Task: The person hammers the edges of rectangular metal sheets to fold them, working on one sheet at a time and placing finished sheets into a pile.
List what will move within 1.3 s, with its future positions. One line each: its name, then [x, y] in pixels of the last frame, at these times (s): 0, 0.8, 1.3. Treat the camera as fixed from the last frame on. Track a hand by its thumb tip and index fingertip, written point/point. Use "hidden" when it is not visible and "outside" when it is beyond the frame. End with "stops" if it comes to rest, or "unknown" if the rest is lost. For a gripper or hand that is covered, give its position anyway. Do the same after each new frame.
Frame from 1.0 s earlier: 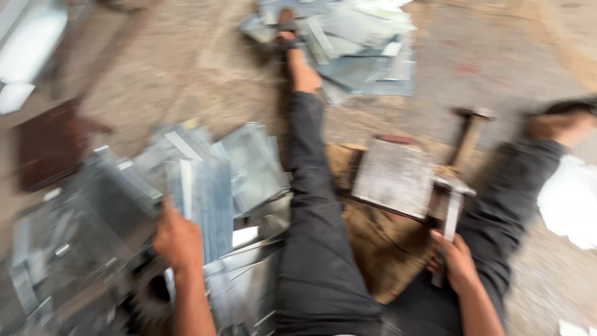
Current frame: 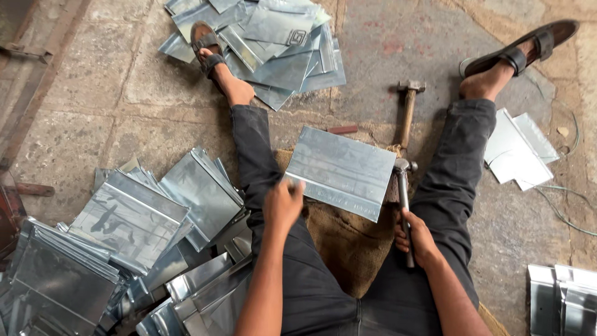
rectangular metal sheet: [340, 173] [322, 171] [318, 160]
metal-handled hammer: [405, 205] [404, 207] [405, 229]
left hand: [304, 183]/[296, 189] [291, 180]/[277, 184] [298, 175]/[278, 179]
right hand: [405, 212]/[399, 222] [403, 216]/[399, 226] [394, 247]/[399, 239]

